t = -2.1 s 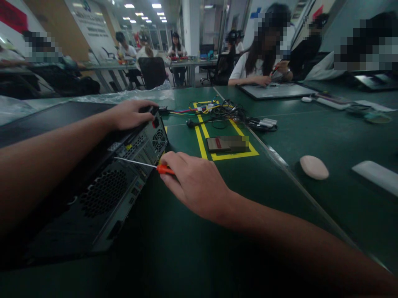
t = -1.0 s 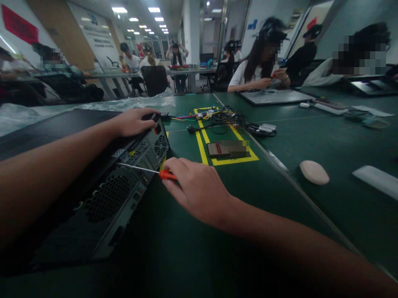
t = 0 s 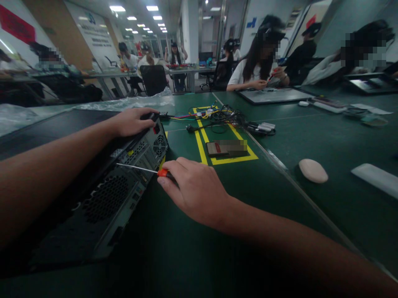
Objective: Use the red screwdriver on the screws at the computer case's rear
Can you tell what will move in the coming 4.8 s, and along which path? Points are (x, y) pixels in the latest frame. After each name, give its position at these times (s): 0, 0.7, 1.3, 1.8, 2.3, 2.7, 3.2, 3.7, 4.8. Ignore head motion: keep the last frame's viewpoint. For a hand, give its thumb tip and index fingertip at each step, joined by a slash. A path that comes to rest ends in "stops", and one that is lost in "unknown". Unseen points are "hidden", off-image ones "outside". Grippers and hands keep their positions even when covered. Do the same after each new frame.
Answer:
right hand: (155, 176)/(162, 175) (163, 175)/(160, 172) (160, 176)/(162, 172) (154, 179)/(160, 174) (163, 173)/(158, 171) (163, 173)/(159, 171) (163, 174)/(160, 173) (163, 174)/(160, 172) (158, 179)/(158, 172)

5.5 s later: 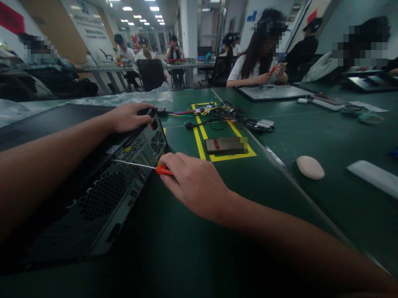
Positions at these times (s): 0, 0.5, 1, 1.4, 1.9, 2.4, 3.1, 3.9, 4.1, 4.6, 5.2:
right hand: (161, 171)/(159, 168) (159, 172)/(159, 168) (159, 175)/(157, 167) (163, 171)/(160, 168) (160, 173)/(162, 169) (154, 175)/(159, 170) (162, 171)/(159, 168) (160, 175)/(161, 170) (158, 174)/(160, 170) (159, 176)/(154, 164) (163, 170)/(158, 167)

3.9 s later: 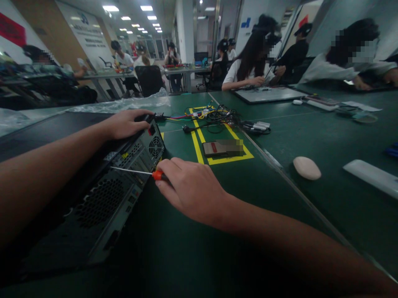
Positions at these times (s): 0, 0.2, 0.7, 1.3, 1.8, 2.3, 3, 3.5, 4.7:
right hand: (156, 179)/(158, 174) (155, 178)/(157, 175) (156, 180)/(151, 169) (159, 174)/(155, 172) stops

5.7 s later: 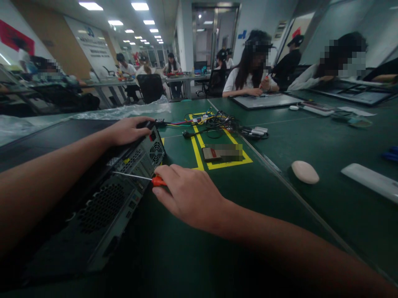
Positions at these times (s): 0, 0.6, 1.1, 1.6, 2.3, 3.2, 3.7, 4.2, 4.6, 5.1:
right hand: (151, 187)/(155, 179) (161, 179)/(157, 178) (155, 183)/(159, 180) (158, 186)/(153, 177) (160, 180)/(157, 178) (158, 184)/(154, 178) (159, 180)/(155, 179) (160, 181)/(155, 180) (160, 181)/(153, 180) (156, 184)/(157, 182)

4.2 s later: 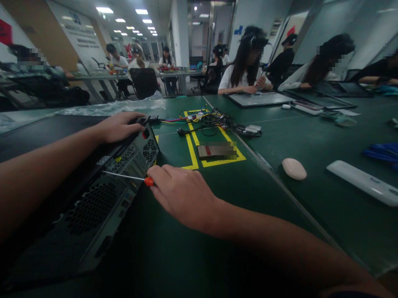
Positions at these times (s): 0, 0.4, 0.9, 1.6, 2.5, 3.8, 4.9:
right hand: (153, 179)/(148, 179) (153, 180)/(146, 179) (149, 182)/(150, 180) (149, 180)/(147, 180) (149, 184)/(150, 181) (151, 181)/(150, 180) (143, 185)/(153, 184)

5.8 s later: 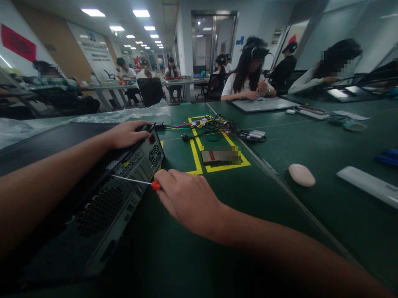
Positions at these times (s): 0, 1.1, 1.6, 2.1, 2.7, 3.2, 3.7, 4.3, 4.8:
right hand: (158, 184)/(157, 185) (156, 187)/(156, 184) (155, 187)/(157, 184) (154, 188)/(157, 186) (152, 189)/(158, 186) (150, 190)/(156, 186) (155, 199)/(156, 192) stops

